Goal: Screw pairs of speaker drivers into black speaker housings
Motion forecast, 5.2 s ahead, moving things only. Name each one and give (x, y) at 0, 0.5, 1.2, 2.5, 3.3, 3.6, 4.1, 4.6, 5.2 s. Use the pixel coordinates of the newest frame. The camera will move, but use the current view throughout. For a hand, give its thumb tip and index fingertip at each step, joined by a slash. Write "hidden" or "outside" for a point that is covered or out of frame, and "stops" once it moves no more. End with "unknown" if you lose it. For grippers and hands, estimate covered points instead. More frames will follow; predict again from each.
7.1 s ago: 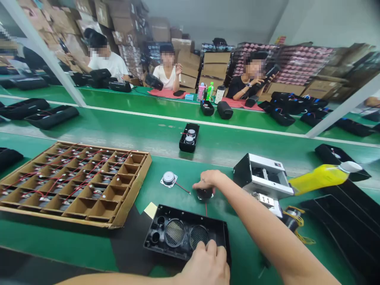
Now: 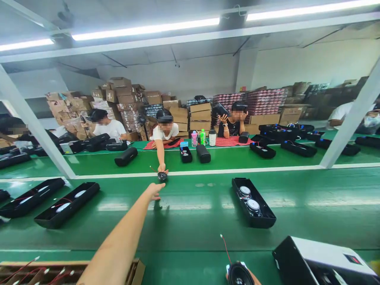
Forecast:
round speaker driver with wire: hidden (160, 178) (162, 263) hidden outside outside outside outside outside
left hand: (165, 172)/(163, 172) (162, 170)/(162, 172) (146, 243)/(157, 253) unknown

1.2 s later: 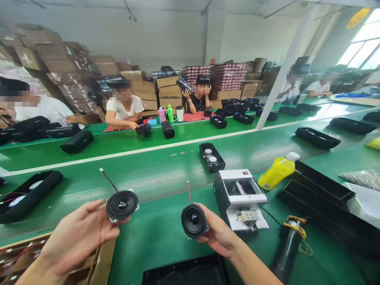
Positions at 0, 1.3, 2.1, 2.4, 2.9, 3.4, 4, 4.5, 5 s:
round speaker driver with wire: (122, 206) outside outside outside outside outside outside outside hidden
round speaker driver with wire: (194, 221) (214, 265) outside outside outside outside outside outside (218, 268)
left hand: (106, 197)/(117, 201) outside outside outside/(176, 284) outside/(176, 284) outside outside outside/(168, 284) outside/(207, 281)
right hand: (201, 208)/(191, 210) (221, 278)/(212, 252) outside/(194, 282) outside/(193, 280) outside/(195, 280) outside/(196, 280) outside/(196, 281) outside/(194, 280) (285, 240)/(298, 245)

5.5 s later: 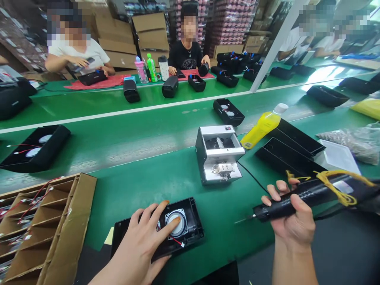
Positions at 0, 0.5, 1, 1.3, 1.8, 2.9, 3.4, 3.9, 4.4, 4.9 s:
black electric screwdriver: (306, 198) (359, 131) (281, 137) (281, 145) (278, 179) (257, 185) (235, 167) (254, 180) (280, 191) (277, 187)
left hand: (159, 241)/(179, 220) (175, 222)/(193, 207) (176, 224)/(194, 208) (175, 226)/(194, 208) (185, 215)/(190, 202) (199, 210)/(199, 212) (190, 215)/(190, 201) (197, 204)/(198, 207) (198, 209)/(198, 212) (200, 211)/(201, 216)
right hand: (293, 194)/(291, 180) outside/(322, 117) (289, 148)/(251, 134) (299, 155)/(252, 153) (348, 181)/(254, 143) (292, 160)/(245, 171) (250, 176)/(214, 154) (290, 179)/(237, 158) (346, 167)/(312, 168) (319, 168)/(300, 163)

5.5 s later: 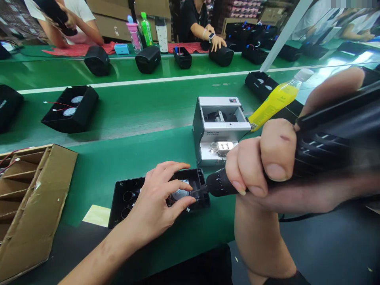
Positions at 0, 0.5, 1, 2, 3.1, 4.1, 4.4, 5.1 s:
black electric screwdriver: (318, 142) (319, 142) (319, 137) (222, 138) (291, 125) (226, 131) (220, 129) (198, 124)
left hand: (189, 194)/(192, 192) (192, 191)/(194, 196) (189, 194)/(188, 182) (187, 199)/(183, 182) (188, 183)/(189, 187) (184, 195)/(181, 182) (185, 196)/(182, 182) (180, 193)/(180, 183)

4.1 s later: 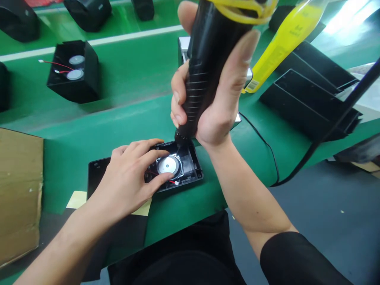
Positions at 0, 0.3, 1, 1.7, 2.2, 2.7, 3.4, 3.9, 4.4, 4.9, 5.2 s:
black electric screwdriver: (209, 55) (202, 62) (142, 20) hidden hidden hidden hidden (77, 39) (72, 67) (100, 87) (91, 87)
left hand: (172, 170)/(168, 157) (173, 171)/(169, 157) (168, 169)/(167, 159) (159, 192)/(164, 162) (153, 187)/(168, 168) (159, 171)/(151, 146) (173, 170)/(153, 154) (172, 171)/(152, 156) (170, 171)/(151, 157) (168, 165)/(151, 157) (168, 171)/(152, 159)

